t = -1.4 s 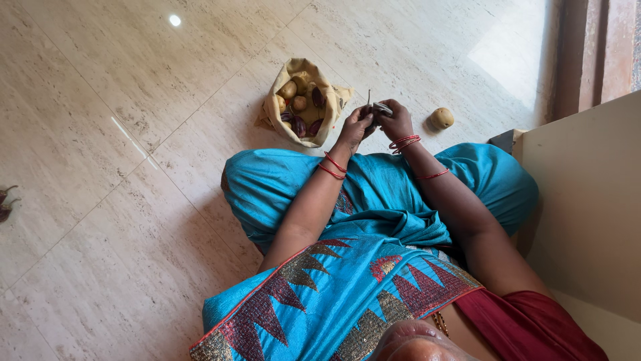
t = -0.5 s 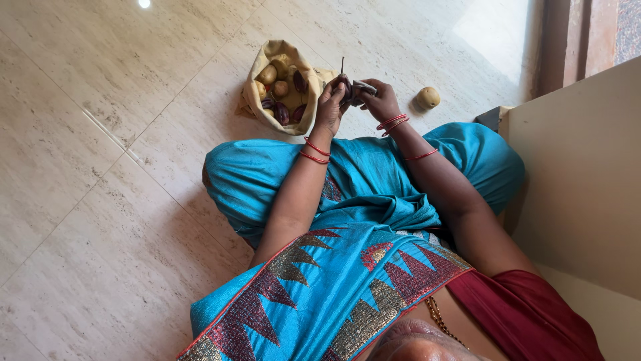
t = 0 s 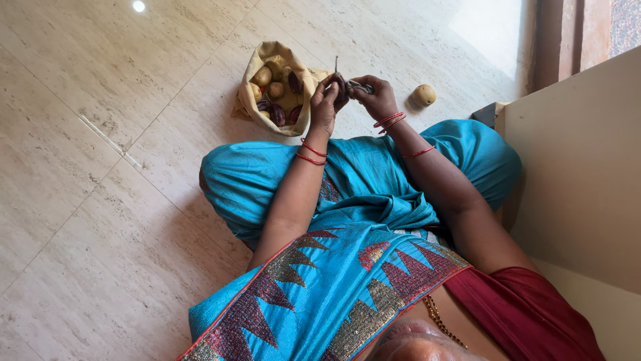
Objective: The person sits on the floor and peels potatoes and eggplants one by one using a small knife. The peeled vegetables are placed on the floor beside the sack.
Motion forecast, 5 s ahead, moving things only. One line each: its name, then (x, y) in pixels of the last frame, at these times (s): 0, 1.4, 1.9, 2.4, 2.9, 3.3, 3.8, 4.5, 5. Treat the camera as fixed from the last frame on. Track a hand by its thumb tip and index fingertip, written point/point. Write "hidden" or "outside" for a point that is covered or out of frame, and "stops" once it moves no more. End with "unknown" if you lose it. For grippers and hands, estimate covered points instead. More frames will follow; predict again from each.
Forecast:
small purple eggplant with long stem: (338, 87) (329, 85) (345, 99) (332, 92) (338, 93) (339, 92) (349, 102) (346, 103) (334, 93)
small grey cloth: (360, 88) (348, 102) (358, 87) (352, 97) (355, 93) (357, 95) (362, 89) (361, 89) (351, 99)
left hand: (335, 82)/(337, 75) (330, 84)/(323, 76) (349, 96)/(348, 87) (339, 90)/(336, 84) (340, 96)/(334, 82) (345, 93)/(340, 82) (353, 102)/(351, 90) (347, 104)/(351, 91) (339, 93)/(334, 84)
right hand: (352, 91)/(352, 84) (345, 105)/(345, 98) (354, 90)/(357, 83) (349, 100)/(349, 95) (353, 97)/(352, 91) (352, 98)/(352, 91) (357, 91)/(357, 83) (357, 93)/(357, 85) (350, 101)/(349, 94)

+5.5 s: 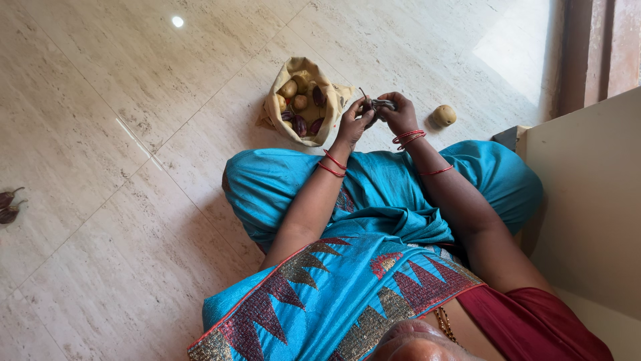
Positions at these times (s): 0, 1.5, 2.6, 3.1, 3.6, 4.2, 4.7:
small purple eggplant with long stem: (368, 110) (358, 97) (358, 98) (374, 108) (358, 106) (376, 111) (360, 103)
left hand: (372, 112)/(370, 98) (359, 100)/(354, 87) (356, 99)/(354, 86) (370, 109)/(374, 100) (365, 99)/(361, 91) (379, 110)/(378, 104) (367, 102)/(361, 95)

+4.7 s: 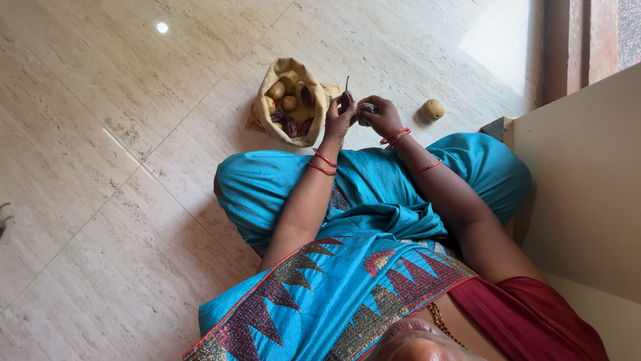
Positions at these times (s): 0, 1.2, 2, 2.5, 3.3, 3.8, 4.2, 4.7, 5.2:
small purple eggplant with long stem: (348, 104) (347, 108) (346, 106) (360, 112) (353, 110) (355, 112) (345, 109) (359, 117) (350, 114)
small grey cloth: (366, 110) (368, 110) (364, 113) (377, 101) (369, 108) (370, 106) (364, 112) (370, 103) (363, 114)
left hand: (355, 102)/(349, 96) (351, 103)/(348, 100) (348, 101)/(346, 94) (364, 112)/(362, 101) (357, 108)/(354, 101) (358, 110)/(358, 103) (346, 103)/(345, 98) (361, 113)/(362, 107) (352, 107)/(348, 101)
right hand: (359, 112)/(360, 106) (361, 112)/(363, 106) (358, 115)/(362, 111) (368, 103)/(371, 97) (366, 109)/(366, 102) (364, 107)/(366, 100) (361, 115)/(362, 109) (365, 106)/(364, 100) (357, 110)/(357, 105)

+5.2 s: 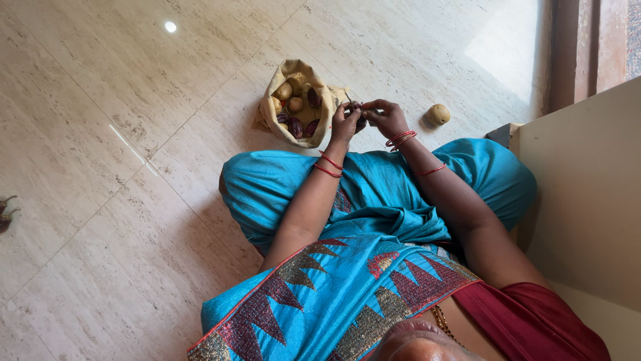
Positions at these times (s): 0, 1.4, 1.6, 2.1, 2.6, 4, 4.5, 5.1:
left hand: (360, 109)/(356, 104) (361, 112)/(361, 108) (360, 113)/(359, 109) (360, 116)/(353, 112) (358, 115)/(350, 116) (357, 113)/(350, 109) (365, 119)/(358, 115) (367, 123)/(360, 118)

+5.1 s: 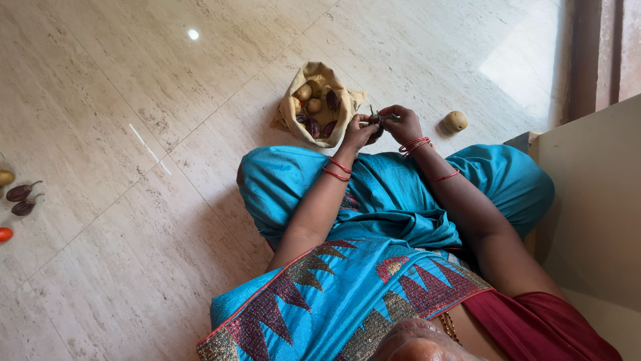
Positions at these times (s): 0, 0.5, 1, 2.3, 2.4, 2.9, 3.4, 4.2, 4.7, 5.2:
small purple eggplant with long stem: (375, 125) (376, 124) (366, 121) (366, 121) (370, 124) (363, 119) (371, 122) (367, 121) (377, 126) (367, 121)
left hand: (378, 125)/(371, 120) (378, 123)/(374, 117) (373, 116)/(369, 114) (374, 118)/(365, 113) (380, 121)/(373, 115) (368, 115)/(360, 111) (372, 119)/(370, 117) (367, 116)/(364, 109) (375, 131)/(375, 119) (368, 122)/(365, 109)

